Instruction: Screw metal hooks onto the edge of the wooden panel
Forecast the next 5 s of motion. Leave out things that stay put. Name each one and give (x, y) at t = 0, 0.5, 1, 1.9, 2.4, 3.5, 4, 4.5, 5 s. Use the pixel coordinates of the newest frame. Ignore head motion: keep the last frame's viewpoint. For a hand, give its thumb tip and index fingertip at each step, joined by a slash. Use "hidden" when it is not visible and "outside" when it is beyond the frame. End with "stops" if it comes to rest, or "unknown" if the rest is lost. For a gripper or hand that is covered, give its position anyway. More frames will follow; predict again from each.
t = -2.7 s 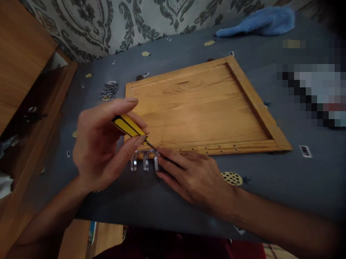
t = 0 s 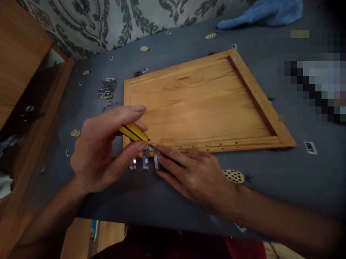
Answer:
yellow and black screwdriver: (137, 134) (138, 135) (139, 135) (140, 136) (140, 133) (139, 135) (148, 136) (153, 134) (140, 129)

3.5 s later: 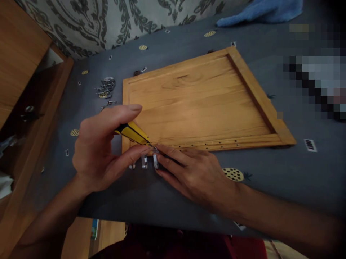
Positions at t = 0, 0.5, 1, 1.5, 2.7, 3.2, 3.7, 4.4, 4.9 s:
yellow and black screwdriver: (136, 134) (145, 135) (149, 132) (136, 127) hidden hidden (135, 128) (127, 128) (131, 130)
left hand: (148, 150)/(140, 113) (149, 144)/(162, 109) (147, 139)/(162, 106) (140, 133)/(134, 98) unknown
right hand: (158, 165)/(156, 157) (158, 166)/(155, 155) (158, 166)/(155, 154) (158, 166)/(156, 156) (156, 177)/(152, 153) (157, 176)/(156, 156) (160, 167)/(156, 158) stops

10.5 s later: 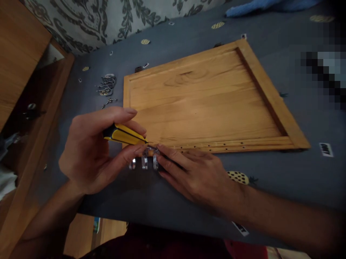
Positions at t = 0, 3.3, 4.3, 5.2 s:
yellow and black screwdriver: (129, 136) (131, 141) (129, 144) (130, 145)
left hand: (145, 145)/(142, 107) (143, 150)/(158, 116) (144, 151)/(141, 113) (144, 154)/(152, 128)

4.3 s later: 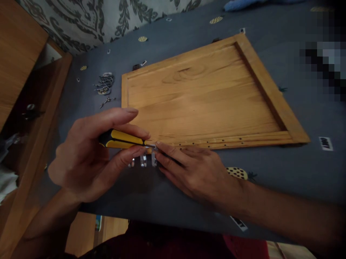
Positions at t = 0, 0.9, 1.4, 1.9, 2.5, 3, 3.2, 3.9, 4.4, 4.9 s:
yellow and black screwdriver: (125, 141) (126, 141) (132, 144) hidden hidden hidden hidden hidden hidden hidden
left hand: (141, 148)/(135, 109) (141, 151)/(146, 123) (141, 154)/(155, 133) unknown

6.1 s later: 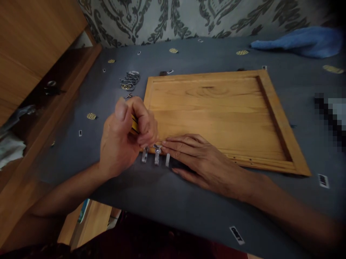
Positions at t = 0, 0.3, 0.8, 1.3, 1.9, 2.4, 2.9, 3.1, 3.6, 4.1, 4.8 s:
yellow and black screwdriver: (134, 126) (143, 130) (157, 137) (163, 132) (174, 123) (177, 128) (160, 116) (165, 119) (165, 123) (174, 129) hidden
left hand: (138, 83)/(141, 137) (143, 103)/(149, 142) (166, 103)/(178, 108) (193, 91)/(200, 111) (198, 67)/(196, 112) (201, 80)/(203, 118) (177, 56)/(185, 102) (174, 57)/(184, 106) (173, 63)/(185, 109) (199, 93)/(204, 115) (206, 106)/(210, 126)

